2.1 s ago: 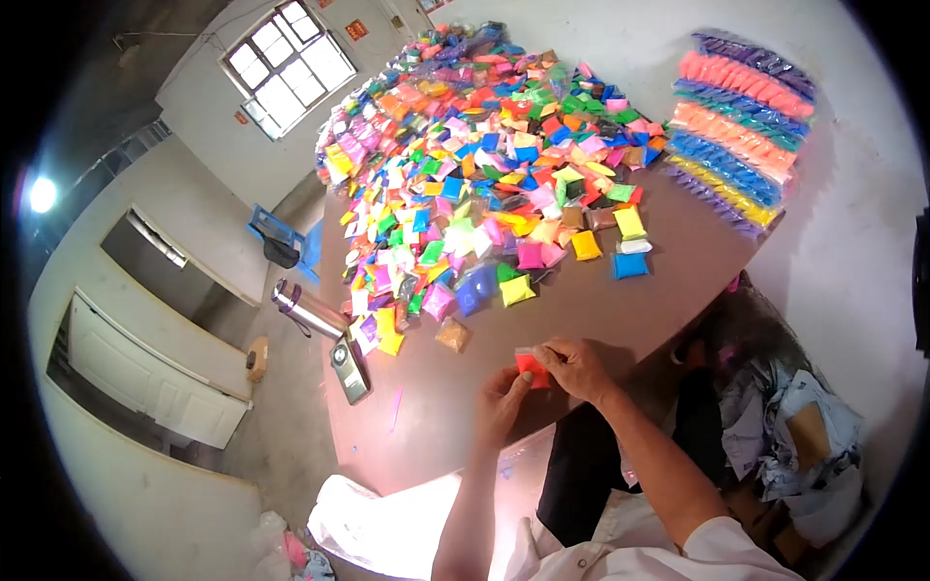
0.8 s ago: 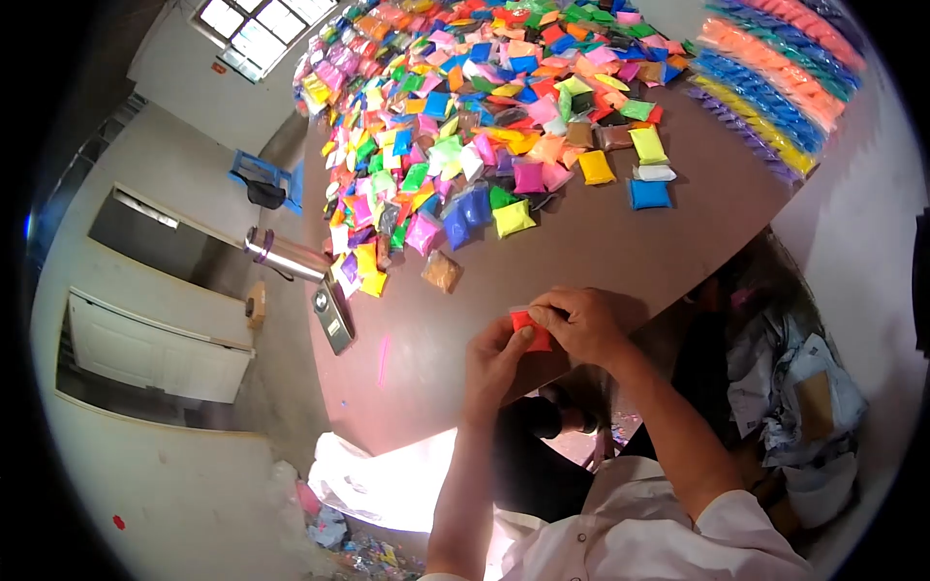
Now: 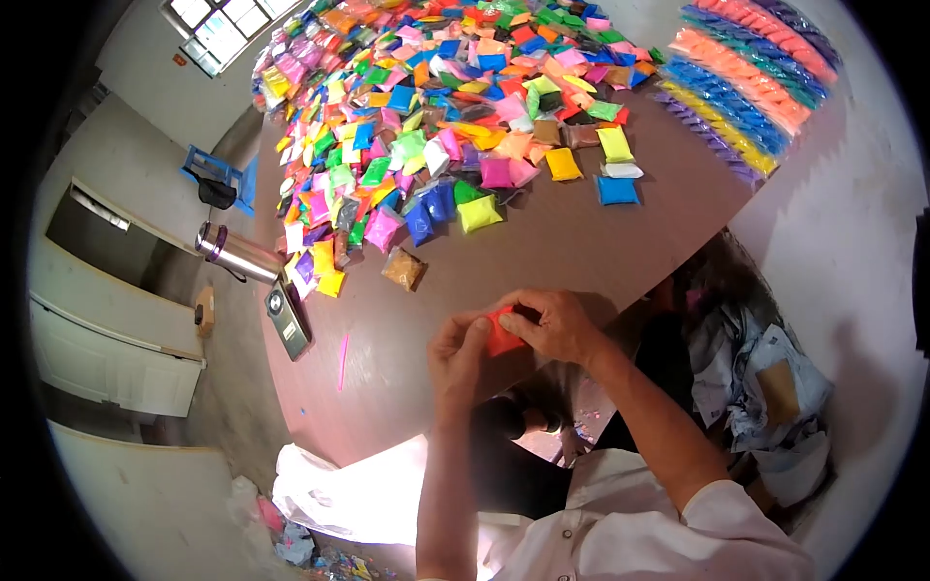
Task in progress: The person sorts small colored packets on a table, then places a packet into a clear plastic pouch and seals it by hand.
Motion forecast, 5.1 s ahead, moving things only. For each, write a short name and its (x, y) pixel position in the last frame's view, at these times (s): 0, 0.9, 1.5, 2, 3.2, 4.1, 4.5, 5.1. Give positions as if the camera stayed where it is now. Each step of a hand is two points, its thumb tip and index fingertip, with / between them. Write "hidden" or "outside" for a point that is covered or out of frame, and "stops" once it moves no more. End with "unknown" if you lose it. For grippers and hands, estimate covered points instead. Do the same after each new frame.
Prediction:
small red clay packet: (501, 333) (506, 334) (496, 317) (500, 308) (495, 300) (505, 326) (510, 335) (506, 334)
left hand: (484, 321)/(487, 314) (497, 323)/(496, 319) (498, 318)/(499, 308) (508, 321)/(504, 310) (495, 318)/(494, 307) (495, 319)/(496, 314) (491, 319)/(494, 317) (486, 318)/(490, 316)

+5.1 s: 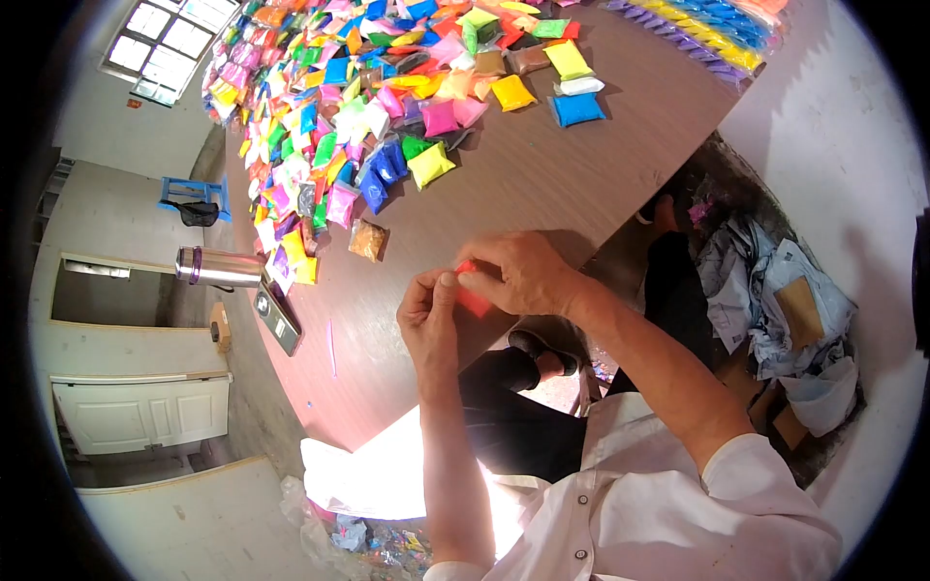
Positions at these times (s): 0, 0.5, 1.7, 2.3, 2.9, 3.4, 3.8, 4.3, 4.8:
small red clay packet: (472, 290) (466, 283) (447, 255) (448, 256) (458, 268) (467, 289) (472, 292) stops
left hand: (447, 276)/(454, 273) (447, 273)/(458, 276) (451, 277)/(456, 266) (459, 278)/(459, 266) (448, 275)/(456, 263) (458, 283)/(460, 290) (451, 281)/(460, 278) (456, 280)/(462, 278) (439, 279)/(452, 278)

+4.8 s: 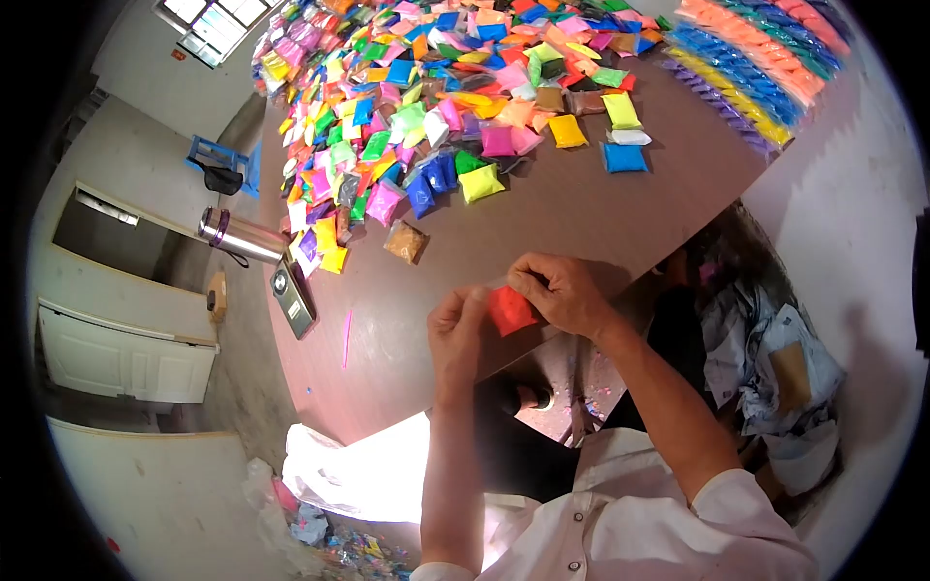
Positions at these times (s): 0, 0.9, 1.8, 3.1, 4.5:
small red clay packet: (510, 308) (499, 294) (495, 272) (456, 332) (461, 331)
pink plastic clay knife: (347, 338) (347, 338) (347, 338) (347, 338) (367, 340)
left hand: (479, 291)/(489, 292) (492, 295)/(498, 285) (499, 296)/(497, 282) (474, 356)/(454, 345) (390, 364)/(375, 352)
right hand: (512, 277)/(515, 281) (505, 289)/(510, 281) (510, 286)/(509, 274) (516, 305)/(513, 283) (492, 352)/(479, 338)

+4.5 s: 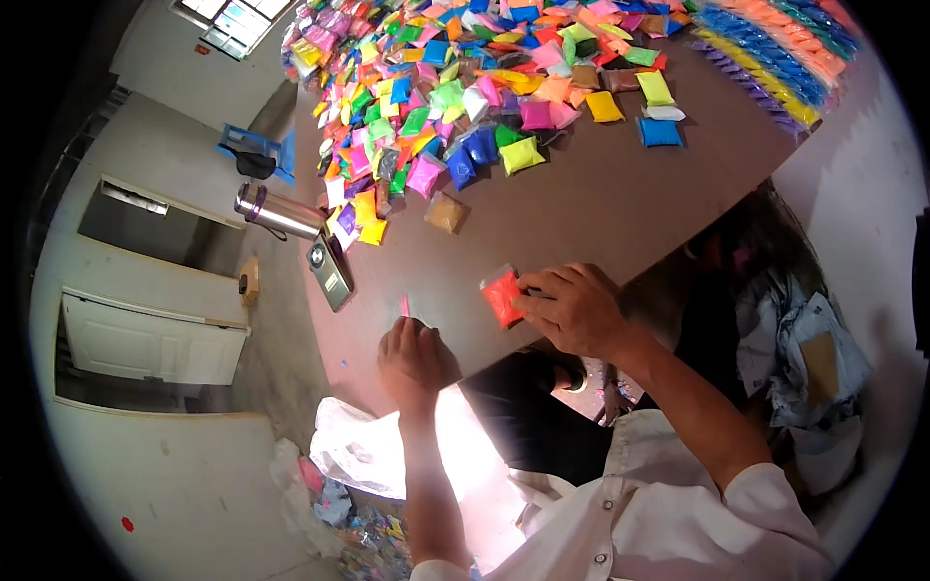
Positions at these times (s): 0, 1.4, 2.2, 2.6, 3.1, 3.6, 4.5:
pink plastic clay knife: (405, 309) hidden (491, 285) (492, 285) hidden hidden (497, 314)
left hand: (428, 333)/(414, 321) (477, 314)/(473, 313) (481, 282)/(477, 285) (481, 282)/(478, 285) (482, 299)/(476, 301) (487, 311)/(484, 313) (482, 319)/(478, 320)
right hand: (533, 318)/(521, 303) (539, 320)/(526, 313) (538, 321)/(530, 315) (538, 320)/(529, 314) (538, 321)/(529, 314) (537, 321)/(532, 316) (523, 312)/(510, 287)

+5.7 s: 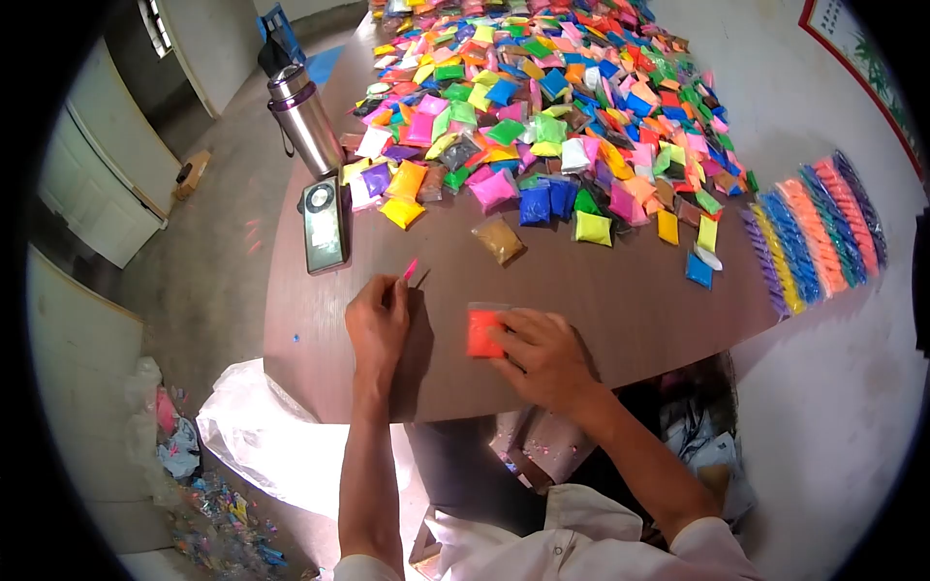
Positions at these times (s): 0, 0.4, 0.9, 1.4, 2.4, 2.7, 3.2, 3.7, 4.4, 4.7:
small red clay packet: (485, 331) (440, 303) stops
pink plastic clay knife: (408, 273) (398, 268) (397, 266) (394, 264) (546, 348) (589, 370) (593, 373) (588, 364) (595, 367) (598, 369)
small red clay packet: hidden hidden hidden (472, 155) (604, 373) (607, 385) stops
left hand: (399, 280)/(395, 283) (388, 279)/(388, 282) (386, 277)/(386, 283) (386, 275)/(387, 282) (595, 392)/(589, 390) (578, 377)/(574, 377) (582, 376)/(579, 377) (579, 374)/(574, 375) (601, 390)/(597, 390) (584, 374)/(583, 375)
right hand: (498, 362)/(494, 333) (452, 330)/(444, 301) (493, 212)/(494, 196) (470, 160)/(478, 147) (624, 377)/(625, 368) (621, 395)/(626, 391) (624, 395)/(621, 391) (626, 396)/(618, 393) (623, 397)/(610, 395) (614, 397)/(601, 405)

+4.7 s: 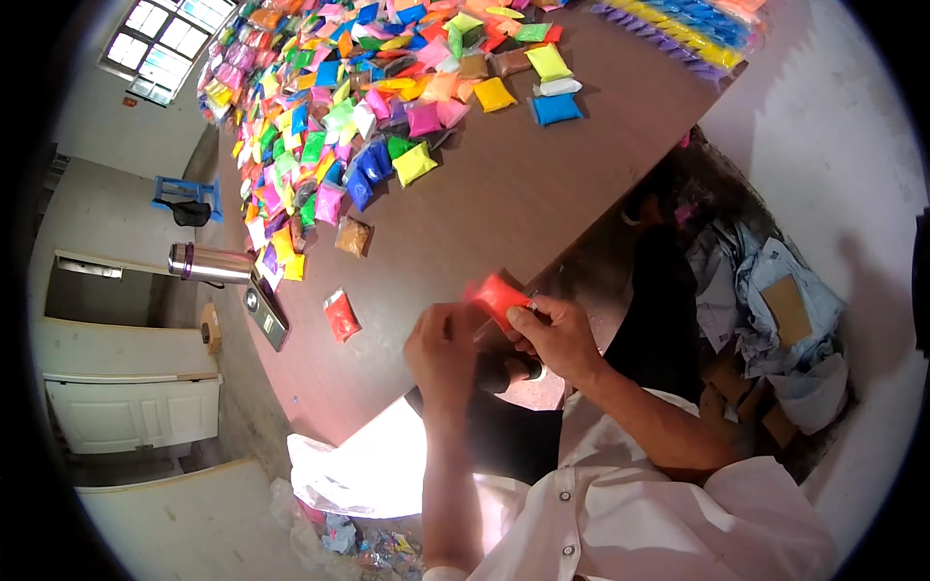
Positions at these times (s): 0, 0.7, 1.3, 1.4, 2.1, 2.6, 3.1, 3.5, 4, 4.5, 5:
pink plastic clay knife: (468, 296) hidden hidden hidden (428, 314) (337, 383) (335, 394) stops
small red clay packet: (501, 302) (494, 305) (489, 311) (485, 312) (486, 316) (459, 302) (427, 296) (433, 309) (428, 250) (437, 216) (433, 212)
left hand: (457, 309)/(457, 311) (477, 324)/(476, 326) (474, 328)/(470, 334) (458, 328)/(455, 332) (417, 329)/(419, 332) (335, 382)/(325, 376) (419, 298)/(421, 290) (409, 286)/(418, 283) (404, 225)/(414, 225) (425, 214)/(431, 213) (430, 221)/(437, 214)
right hand: (511, 311)/(509, 323) (512, 324)/(527, 331) (514, 324)/(510, 317) (513, 327)/(508, 323) (514, 328)/(507, 321) (478, 298)/(476, 286) (433, 289)/(426, 278) (427, 288)/(426, 280) (426, 227)/(430, 230) (436, 199)/(443, 204) (430, 195)/(434, 199)

